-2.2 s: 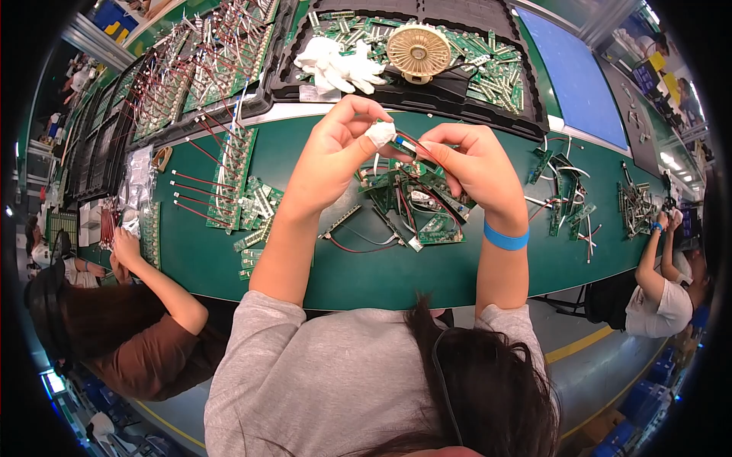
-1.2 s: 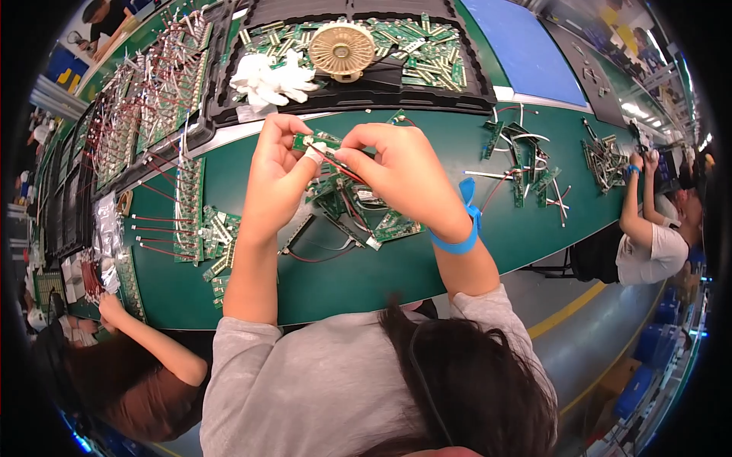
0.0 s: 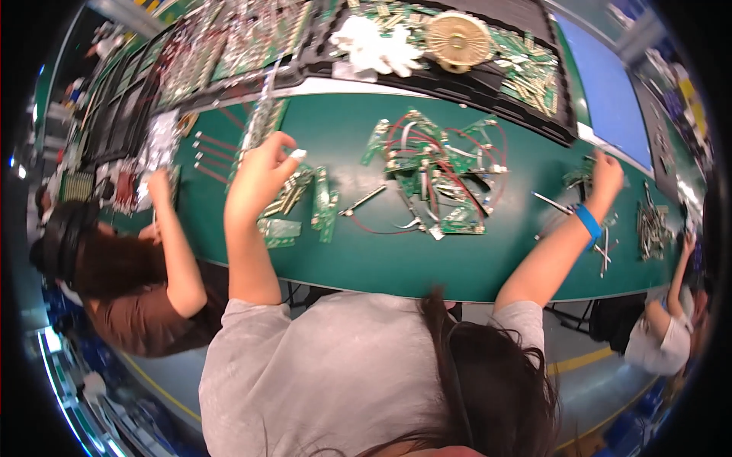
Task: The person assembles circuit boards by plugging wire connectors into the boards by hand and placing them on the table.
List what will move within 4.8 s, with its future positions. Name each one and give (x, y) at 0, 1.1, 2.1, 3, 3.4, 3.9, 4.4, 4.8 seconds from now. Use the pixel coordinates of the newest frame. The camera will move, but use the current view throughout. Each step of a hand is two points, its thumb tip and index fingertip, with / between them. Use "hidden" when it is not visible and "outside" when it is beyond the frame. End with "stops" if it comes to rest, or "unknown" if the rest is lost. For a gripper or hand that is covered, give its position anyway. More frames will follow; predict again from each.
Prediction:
narrow green circuit board: hidden (316, 145) (438, 113) (438, 115) (438, 120) (449, 147) (444, 135) (438, 137)
green circuit board with red wire and ribbon cable: (579, 176) (568, 118) (472, 150) hidden hidden hidden hidden (476, 128)
left hand: (296, 159)/(290, 147) (342, 147)/(335, 135) (437, 123)/(437, 89) (434, 129)/(440, 98) (432, 134)/(436, 87) (453, 159)/(462, 132) (444, 141)/(450, 125) (437, 141)/(447, 122)
right hand: (598, 149)/(603, 157) (565, 103)/(557, 90) (473, 121)/(467, 114) (456, 116)/(462, 118) (455, 124)/(465, 131) (468, 137)/(476, 142) (500, 107)/(477, 89) (499, 93)/(499, 96)

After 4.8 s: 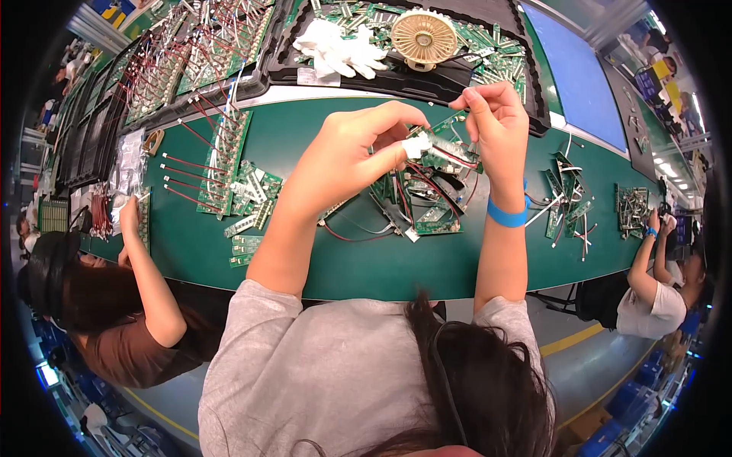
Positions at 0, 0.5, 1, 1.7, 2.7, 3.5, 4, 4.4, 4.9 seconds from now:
narrow green circuit board: (409, 141) (413, 130) (418, 139) (415, 126) (414, 123) (384, 114) (392, 126) stops
green circuit board with red wire and ribbon cable: (448, 131) (453, 177) (451, 149) (438, 169) (432, 168) (442, 138) (446, 124) stops
left hand: (409, 145)/(417, 125) (391, 104)/(397, 92) (405, 120)/(407, 104) (387, 96)/(395, 90) (389, 99)/(398, 89) (398, 116)/(393, 103) (371, 148)/(373, 113) (305, 201)/(295, 187) (309, 214)/(292, 213)
right hand: (470, 91)/(470, 94) (446, 123)/(452, 121) (467, 98)/(458, 76) (438, 129)/(431, 137) unknown

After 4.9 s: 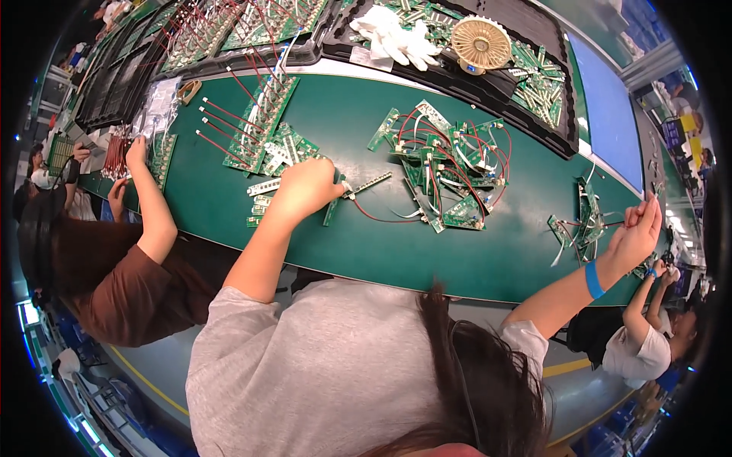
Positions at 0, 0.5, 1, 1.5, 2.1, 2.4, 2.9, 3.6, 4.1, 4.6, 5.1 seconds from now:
narrow green circuit board: (333, 203) (458, 121) (481, 119) (477, 117) (471, 136) (463, 131) (450, 128) (454, 123) (462, 135) (455, 112) (460, 112)
green circuit board with red wire and ribbon cable: (597, 226) (483, 164) (488, 157) (488, 162) (491, 191) (491, 165) (481, 153) (487, 155) (494, 150) (487, 175) (484, 181)
left hand: (339, 187)/(321, 184) (445, 132)/(453, 101) (463, 134)/(481, 103) (460, 141)/(478, 105) (469, 162)/(468, 137) (473, 145)/(467, 126) (449, 103)/(447, 92) (454, 135)/(453, 119) (457, 147)/(462, 120) (436, 76)/(443, 64) (441, 75)/(446, 69)
right hand: (653, 200)/(649, 192) (500, 138)/(499, 132) (498, 133)/(498, 129) (492, 123)/(496, 136) (488, 142)/(497, 154) (500, 122)/(494, 135) (502, 122)/(482, 101) (510, 97)/(485, 85) (503, 95)/(499, 96) (487, 113)/(474, 116) (493, 114)/(483, 120)

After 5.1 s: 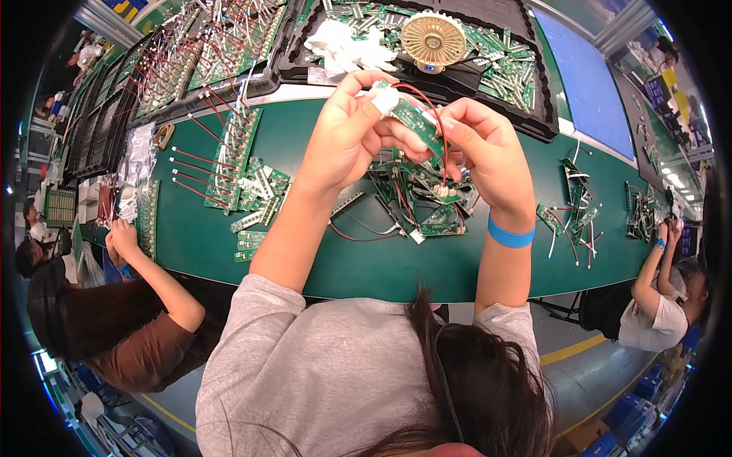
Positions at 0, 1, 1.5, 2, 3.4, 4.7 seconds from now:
narrow green circuit board: (414, 121) (415, 121) (407, 113) (408, 155) hidden hidden
green circuit board with red wire and ribbon cable: (444, 194) (448, 198) (460, 157) (468, 126) hidden hidden
narrow green circuit board: hidden hidden hidden hidden (262, 172) (408, 120)
green circuit board with red wire and ribbon cable: hidden hidden hidden hidden (580, 193) (435, 166)
left hand: (381, 89)/(390, 80) (399, 107)/(400, 89) (404, 113)/(407, 94) (387, 137)/(378, 91) (265, 173)/(246, 156) (403, 135)/(417, 90)
right hand: (446, 119)/(437, 127) (438, 126)/(429, 132) (421, 131)/(430, 135) (489, 101)/(496, 100) (614, 143)/(623, 135) (436, 126)/(436, 125)

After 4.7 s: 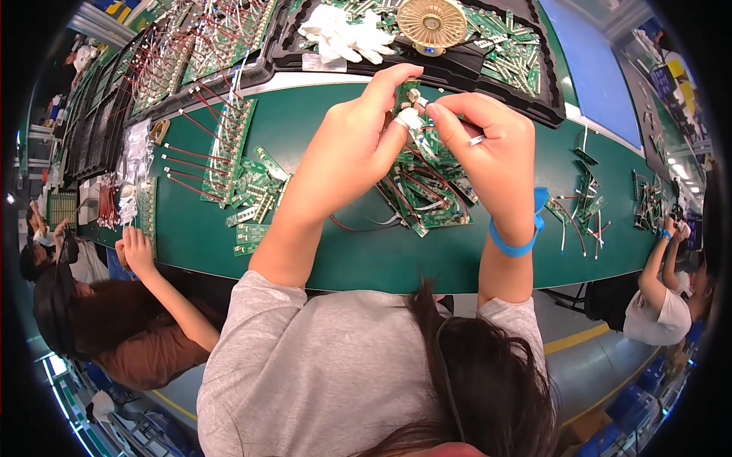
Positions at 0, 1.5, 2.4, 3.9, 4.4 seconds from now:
narrow green circuit board: (405, 105) (412, 121) (413, 161) (388, 102) (387, 100)
green circuit board with red wire and ribbon cable: (435, 154) (437, 150) (452, 155) (426, 164) (425, 158)
left hand: (400, 121)/(414, 74) (410, 129)/(415, 85) (419, 115)/(420, 109) (366, 72)/(370, 66) (362, 69)/(374, 69)
right hand: (434, 111)/(434, 110) (428, 112)/(443, 116) (472, 109)/(457, 100) (408, 112)/(405, 120) (409, 107)/(404, 120)

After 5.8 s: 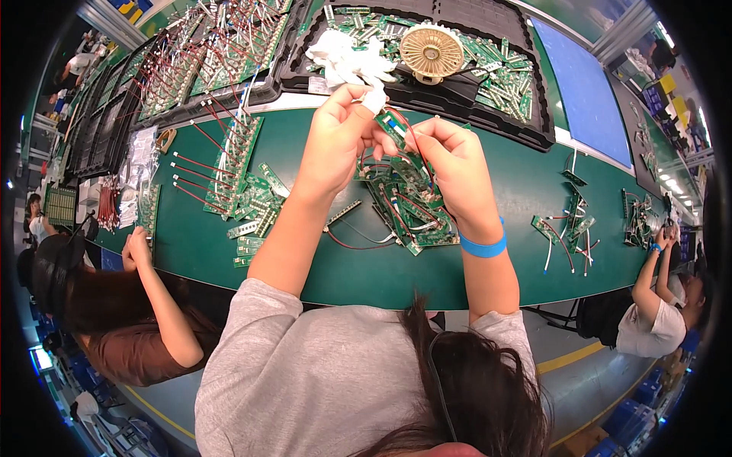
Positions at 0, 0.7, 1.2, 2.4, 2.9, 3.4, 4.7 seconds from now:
narrow green circuit board: (392, 126) (393, 123) (401, 111) (428, 191) (428, 191) (428, 191) hidden
narrow green circuit board: hidden hidden hidden hidden (269, 184) (273, 180) (416, 130)
green circuit board with red wire and ribbon cable: (574, 178) (574, 178) (574, 178) hidden (571, 176) (491, 153) (441, 169)
left hand: (372, 100)/(377, 96) (373, 98)/(381, 97) (398, 112)/(408, 91) (287, 149)/(277, 132) (277, 204)/(268, 194) (283, 173)/(275, 154) (417, 142)/(417, 116)
right hand: (414, 136)/(407, 146) (414, 130)/(408, 142) (420, 130)/(416, 135) (556, 155)/(564, 155) (604, 146)/(595, 143) (531, 101)/(513, 95) (438, 133)/(433, 132)

